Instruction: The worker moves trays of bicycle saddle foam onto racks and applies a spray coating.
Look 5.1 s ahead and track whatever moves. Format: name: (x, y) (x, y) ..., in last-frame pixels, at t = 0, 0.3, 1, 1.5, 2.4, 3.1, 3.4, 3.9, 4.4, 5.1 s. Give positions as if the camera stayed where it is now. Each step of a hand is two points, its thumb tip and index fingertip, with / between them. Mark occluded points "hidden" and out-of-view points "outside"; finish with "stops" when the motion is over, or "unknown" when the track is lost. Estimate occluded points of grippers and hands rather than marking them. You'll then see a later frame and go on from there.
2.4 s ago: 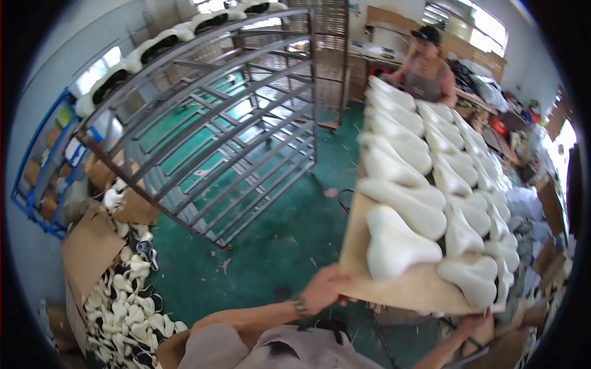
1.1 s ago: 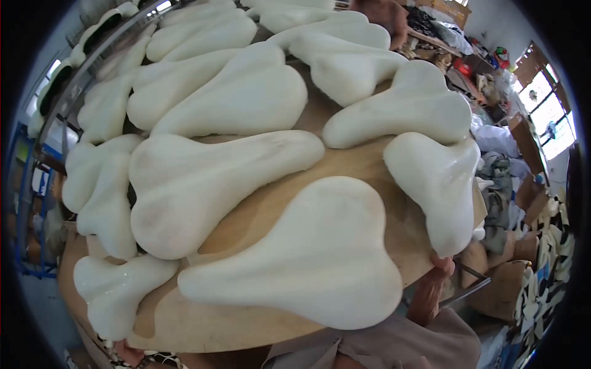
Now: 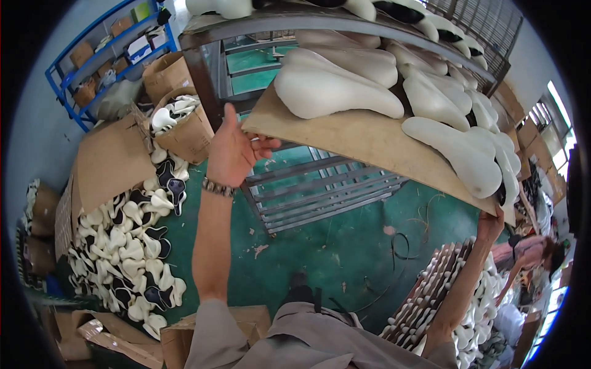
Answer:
light plywood tray of saddle foams: (397, 106) (388, 90) (402, 110) (346, 89) (386, 82) hidden hidden hidden (494, 171) hidden
metal spray gun with green nozzle: hidden hidden hidden hidden hidden hidden hidden hidden outside (483, 302)
pair of yellow hoses: hidden hidden hidden hidden hidden outside outside (366, 367) (374, 273) (452, 230)
left hand: (233, 108)/(265, 118) (229, 186)/(248, 178) (214, 162)/(213, 150) (178, 85)/(202, 77) (284, 194)/(290, 184) (319, 335)/(330, 335) outside outside (407, 299)/(414, 310) (463, 234)/(466, 234)
right hand: (498, 208)/(496, 198) (489, 188)/(488, 179) (438, 232)/(443, 214) (411, 232)/(429, 208) (220, 143)/(255, 106) outside outside outside/(254, 355) outside (477, 306)/(487, 304)

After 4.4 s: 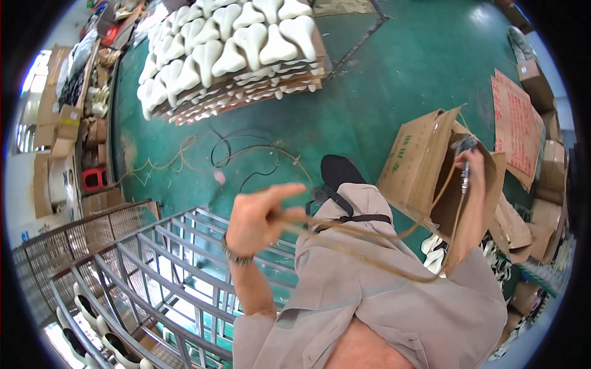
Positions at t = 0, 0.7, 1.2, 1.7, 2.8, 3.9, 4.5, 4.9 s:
metal spray gun with green nozzle: (464, 155) (187, 68) (110, 123) (86, 128) (86, 123) (114, 102) (143, 57) (141, 66)
pair of yellow hoses: (291, 221) (168, 188) (146, 167) (112, 168) (109, 165) (147, 146) (174, 125) (174, 135)
left hand: (297, 213)/(299, 188) (157, 173)/(154, 168) (164, 162)/(164, 162) (141, 173)/(144, 173) (138, 175)/(140, 173) (173, 158)/(177, 154) (205, 138)/(209, 134) (207, 149)/(212, 147)
right hand: (465, 152)/(463, 152) (198, 76)/(183, 60) (113, 130)/(108, 115) (87, 133)/(85, 123) (84, 130)/(86, 114) (116, 99)/(112, 95) (151, 52)/(137, 51) (146, 69)/(136, 63)

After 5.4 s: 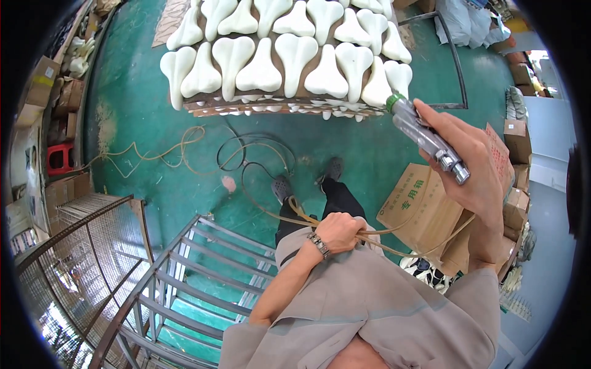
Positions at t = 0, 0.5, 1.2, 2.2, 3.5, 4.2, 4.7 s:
metal spray gun with green nozzle: (427, 138) (452, 147) (482, 128) (501, 151) (505, 195) (514, 175) (519, 173)
pair of yellow hoses: (356, 233) (426, 210) (472, 186) (488, 176) (485, 211) (500, 200) (504, 185)
left hand: (357, 234)/(360, 231) (394, 217)/(395, 214) (428, 206)/(427, 203) (439, 201)/(438, 199) (432, 228)/(430, 226) (455, 212)/(454, 210) (461, 202)/(460, 199)
right hand: (437, 159)/(418, 105) (465, 151)/(450, 113) (486, 139)/(482, 108) (504, 159)/(500, 132) (505, 202)/(508, 177) (516, 181)/(517, 160) (519, 183)/(517, 164)

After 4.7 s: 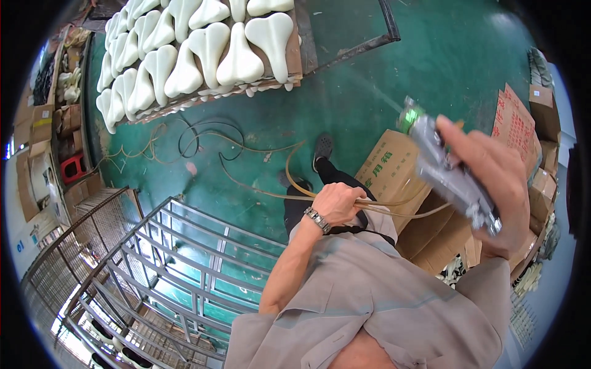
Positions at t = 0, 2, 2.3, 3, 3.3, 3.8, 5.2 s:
pair of yellow hoses: (356, 203) (372, 173) (343, 137) hidden hidden hidden hidden
left hand: (360, 203)/(362, 197) (360, 185)/(367, 170) (296, 154)/(295, 148) (318, 87)/(320, 88) (315, 68)/(320, 70) (301, 79)/(303, 77) (299, 73)/(303, 70)
right hand: (446, 200)/(437, 131) (424, 209)/(426, 209) (415, 193)/(416, 196) (303, 11)/(302, 13) outside outside outside

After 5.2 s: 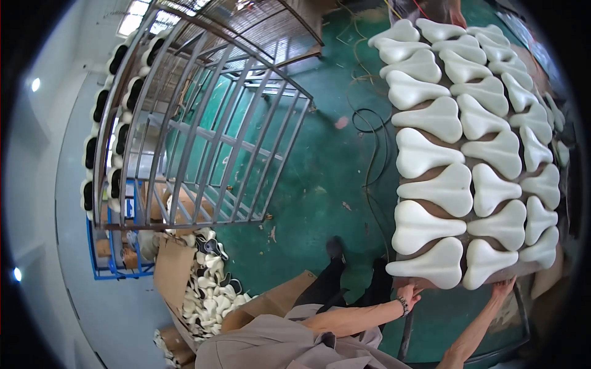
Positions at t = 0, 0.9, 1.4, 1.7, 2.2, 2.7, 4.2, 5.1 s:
dark brown tray of saddle foams: (480, 152) (199, 198) (179, 272) (164, 281) (140, 255) (149, 191) (138, 186) (125, 175)
left hand: (414, 279)/(417, 281) (188, 318)/(194, 317) (203, 334)/(202, 328) (203, 334)/(202, 330) (184, 320)/(187, 317) (155, 259)/(157, 256) (125, 178)/(127, 174) (211, 250)/(212, 246)
right hand: (517, 274)/(506, 272) (478, 330)/(489, 306) outside/(482, 338) (409, 366)/(427, 334) (336, 312)/(337, 279) (296, 161)/(286, 153) (163, 219)/(161, 213) (164, 238)/(171, 229)

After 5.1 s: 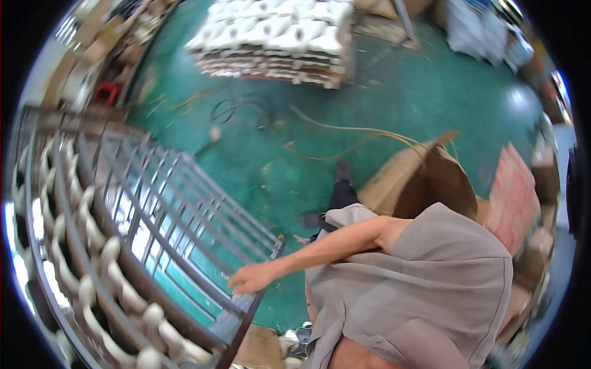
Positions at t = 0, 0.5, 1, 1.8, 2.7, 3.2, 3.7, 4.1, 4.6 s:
metal spray gun with green nozzle: hidden hidden hidden (429, 192) (359, 20) outside outside outside outside
pair of yellow hoses: (360, 132) (360, 132) (374, 176) (263, 182) (260, 132) (269, 115) (266, 107) stops
left hand: (294, 285)/(290, 286) (372, 159)/(369, 140) (428, 179)/(427, 176) (294, 125)/(309, 104) (256, 112)/(256, 106) (270, 91)/(270, 86) (264, 82)/(270, 79) stops
right hand: (234, 286)/(230, 278) (397, 179)/(390, 179) (426, 200)/(421, 198) (430, 186)/(428, 191) (370, 35)/(358, 8) (337, 8)/outside (317, 3)/outside (320, 3)/outside (306, 1)/outside

